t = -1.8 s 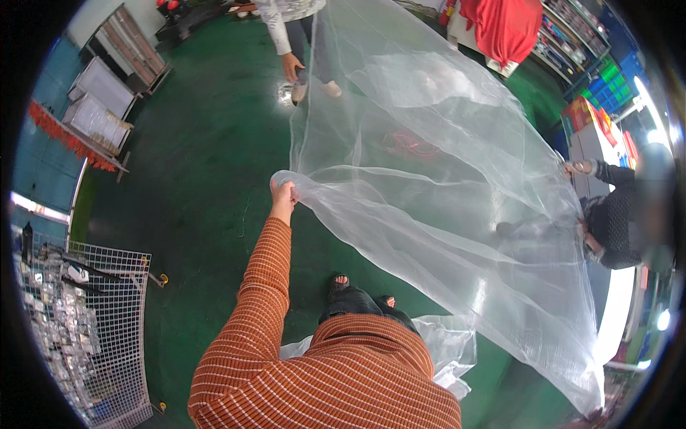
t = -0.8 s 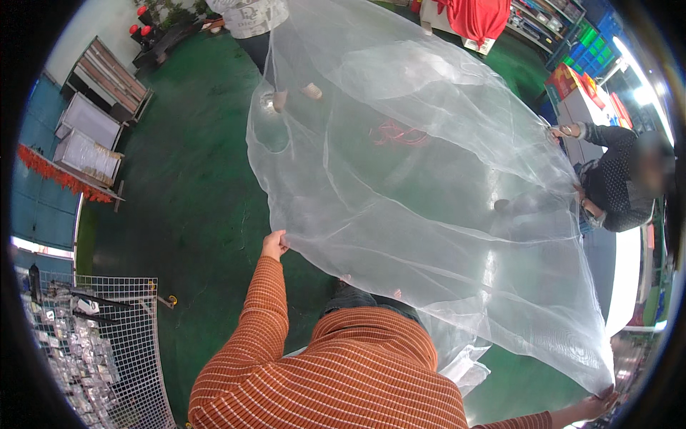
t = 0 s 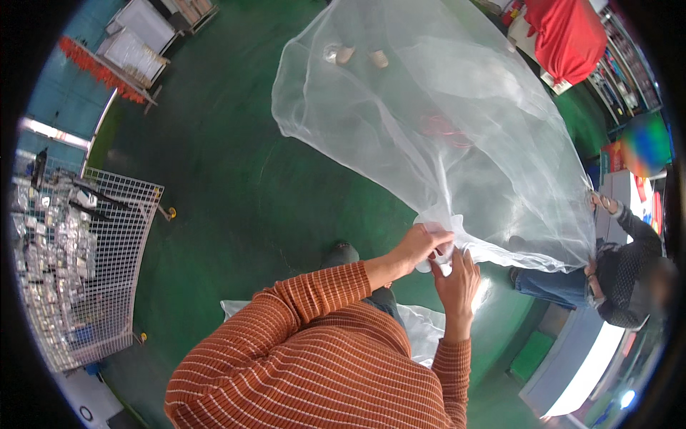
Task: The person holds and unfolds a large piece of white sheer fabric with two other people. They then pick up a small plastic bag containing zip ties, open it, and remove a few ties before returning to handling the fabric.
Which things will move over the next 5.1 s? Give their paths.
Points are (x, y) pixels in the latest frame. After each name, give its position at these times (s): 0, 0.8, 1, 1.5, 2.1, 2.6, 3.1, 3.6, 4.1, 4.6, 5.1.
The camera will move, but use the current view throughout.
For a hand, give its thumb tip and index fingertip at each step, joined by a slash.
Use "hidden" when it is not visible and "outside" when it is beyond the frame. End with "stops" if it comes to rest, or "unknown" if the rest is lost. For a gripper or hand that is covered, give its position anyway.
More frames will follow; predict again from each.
white sheer fabric piece: (439, 134) (388, 97) (405, 110) (388, 143) (318, 166) (344, 143) (353, 179) (359, 171) (372, 165) (376, 176) (380, 183)
left hand: (450, 233)/(450, 241) (265, 106)/(283, 112) (281, 152)/(290, 157) (171, 128)/(188, 133) (163, 59)/(163, 58) (186, 74)/(185, 74) (201, 103)/(203, 102) (205, 106)/(205, 106) (217, 106)/(216, 104) (220, 115)/(220, 113) (224, 124)/(223, 123)
right hand: (443, 260)/(455, 252) (581, 353)/(584, 349) (578, 373)/(580, 367) (504, 415)/(504, 412) outside (461, 427)/(469, 426) (457, 426)/(466, 426) (465, 427)/(475, 426) (473, 425)/(482, 424) stops

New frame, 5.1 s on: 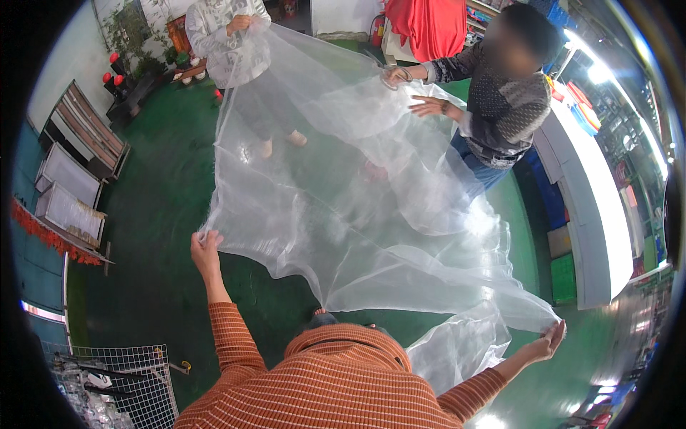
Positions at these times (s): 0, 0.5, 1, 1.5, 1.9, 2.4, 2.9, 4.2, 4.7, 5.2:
white sheer fabric piece: (359, 204) (347, 208) (337, 211) (339, 209) (342, 207) (348, 205) (365, 227) (388, 243) (392, 241) (395, 241)
left hand: (210, 230)/(207, 231) (212, 232)/(209, 232) (215, 238)/(213, 239) (214, 236)/(213, 238) (216, 232)/(215, 234) (223, 233)/(221, 235) (252, 251)/(249, 252) (274, 263)/(268, 262) (276, 264)/(271, 265) (278, 265)/(273, 266)

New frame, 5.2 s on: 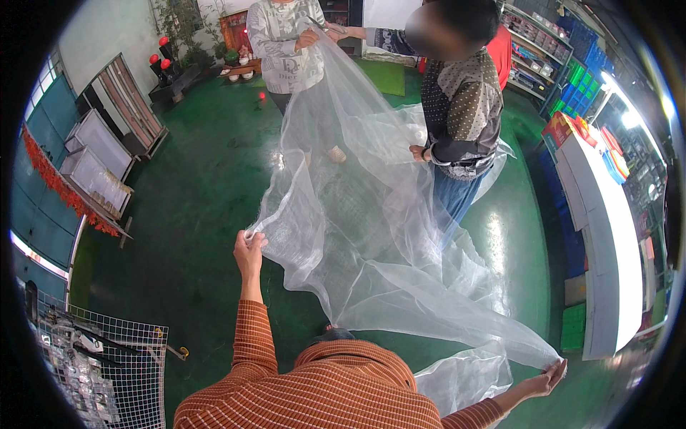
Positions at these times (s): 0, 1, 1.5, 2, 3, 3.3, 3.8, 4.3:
white sheer fabric piece: (370, 225) (367, 235) (361, 240) (363, 248) (360, 393) (360, 425) outside outside
left hand: (258, 233)/(255, 234) (252, 233)/(250, 233) (260, 232)/(257, 233) (310, 272)/(307, 269) outside outside outside (342, 388)/(345, 388)
right hand: (559, 368)/(565, 360) (555, 368)/(561, 362) (514, 372)/(520, 365) (455, 410)/(464, 404) unknown

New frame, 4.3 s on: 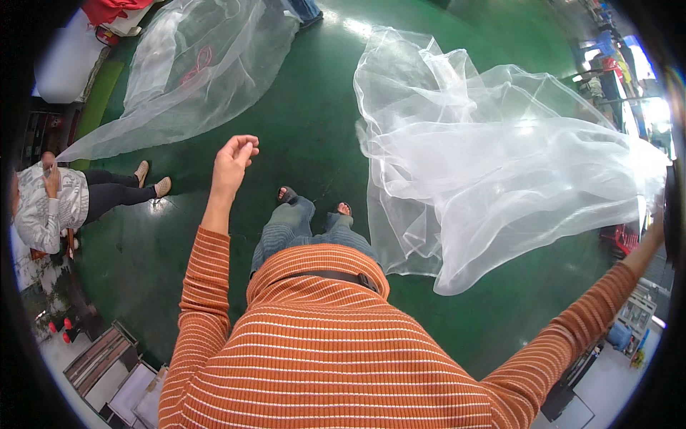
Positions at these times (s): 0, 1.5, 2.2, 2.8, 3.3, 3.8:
white sheer fabric piece: (509, 177) (432, 119) stops
large white sheer fabric with blue-striped edge: (198, 75) (198, 75) (115, 107) (119, 125) (80, 147) (94, 120)
left hand: (253, 144)/(259, 141) (129, 199)/(123, 208) (106, 182)/(97, 188) (123, 208)/(126, 209) (46, 252)/(44, 249) (51, 227)/(49, 219)
right hand: (647, 191)/(653, 185) (195, 107)/(196, 108) (192, 185)/(194, 182) (160, 181)/(168, 178) (157, 100)/(162, 106) (166, 91)/(170, 92)

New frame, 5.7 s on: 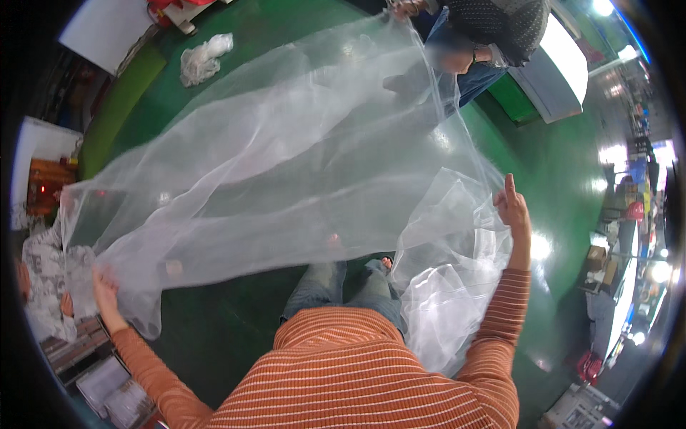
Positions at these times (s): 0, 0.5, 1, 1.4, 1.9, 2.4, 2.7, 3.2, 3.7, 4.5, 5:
large white sheer fabric with blue-striped edge: (295, 177) (315, 218) (321, 285) (326, 248) (337, 213) (344, 218) (352, 242) (369, 277) (363, 303) (350, 357) (347, 343)
left hand: (94, 275)/(100, 271) (309, 291)/(305, 279) (469, 248)/(465, 230) (496, 268)/(478, 230) (501, 283)/(516, 262) (479, 317)/(489, 304) (470, 329)/(477, 322) (450, 363)/(464, 355) (352, 348)/(354, 341) (295, 366)/(300, 349) (305, 358)/(307, 354)
right hand: (492, 186)/(492, 181) (533, 193)/(525, 182) (536, 208)/(510, 194) (549, 220)/(527, 240) (540, 282)/(538, 270) (515, 335)/(515, 329) (497, 337)/(497, 330) (486, 354)/(485, 354) (510, 388)/(505, 388) (548, 391)/(545, 385) (547, 390)/(546, 381)

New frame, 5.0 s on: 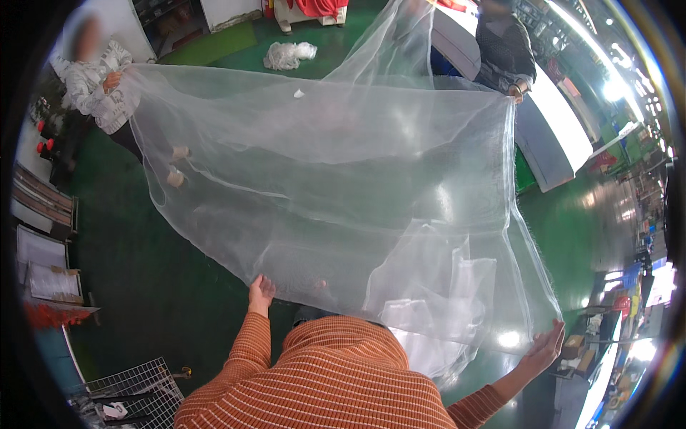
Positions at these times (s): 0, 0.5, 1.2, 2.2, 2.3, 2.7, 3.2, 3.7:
large white sheer fabric with blue-striped edge: (332, 193) (344, 186) (337, 190) (351, 180) (351, 180) (362, 169) (352, 153) (354, 126)
left hand: (259, 275)/(262, 275) (257, 265)/(260, 267) (253, 276)/(255, 278) (257, 270)/(258, 272) (254, 270)/(256, 272) (250, 267)/(252, 269) (248, 276)/(241, 278) (378, 219)/(387, 196)
right hand: (564, 324)/(557, 319) (562, 303)/(555, 301) (551, 275)/(544, 274) (553, 267)/(546, 265) (553, 267)/(546, 265) (545, 258)/(539, 257) (511, 230)/(507, 233) (466, 205)/(461, 206)

